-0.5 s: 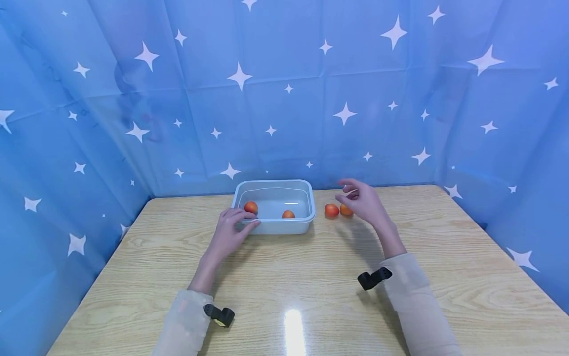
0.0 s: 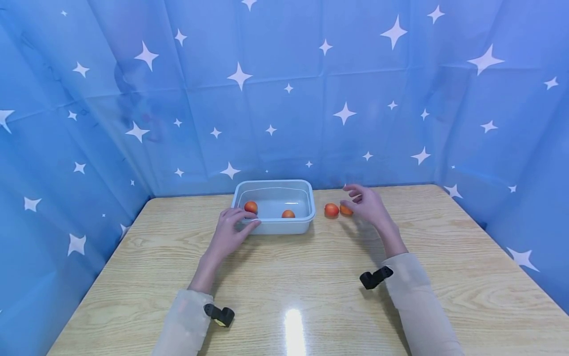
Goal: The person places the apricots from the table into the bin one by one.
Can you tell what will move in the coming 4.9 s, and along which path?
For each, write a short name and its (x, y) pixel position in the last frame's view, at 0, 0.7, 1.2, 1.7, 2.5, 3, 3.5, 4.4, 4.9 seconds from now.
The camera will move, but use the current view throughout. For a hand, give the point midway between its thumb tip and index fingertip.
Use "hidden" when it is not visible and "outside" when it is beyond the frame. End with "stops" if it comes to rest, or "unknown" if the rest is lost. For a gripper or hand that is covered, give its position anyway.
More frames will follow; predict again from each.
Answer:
orange apricot: (346, 210) (346, 209) (348, 208) (349, 201) (342, 191) (329, 188) (315, 191) (287, 203) (287, 203)
right hand: (350, 195) (351, 205) (353, 208) (355, 201) (348, 191) (335, 189) (321, 192) (303, 197) (306, 194)

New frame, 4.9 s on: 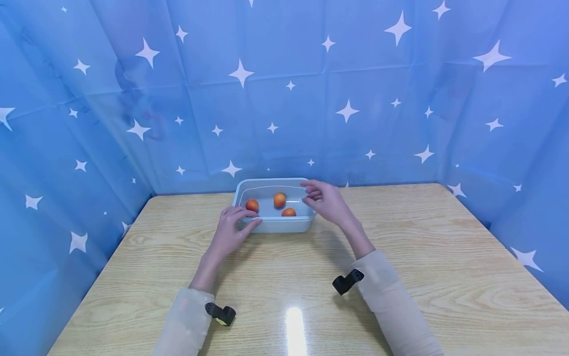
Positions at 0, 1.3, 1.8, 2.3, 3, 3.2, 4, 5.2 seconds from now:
red-orange apricot: (333, 210) (333, 210) (333, 210) (333, 209) (335, 209) (335, 207) (328, 193) (299, 193)
right hand: (308, 193) (334, 191) (338, 198) (338, 207) (340, 209) (340, 207) (332, 193) (303, 194)

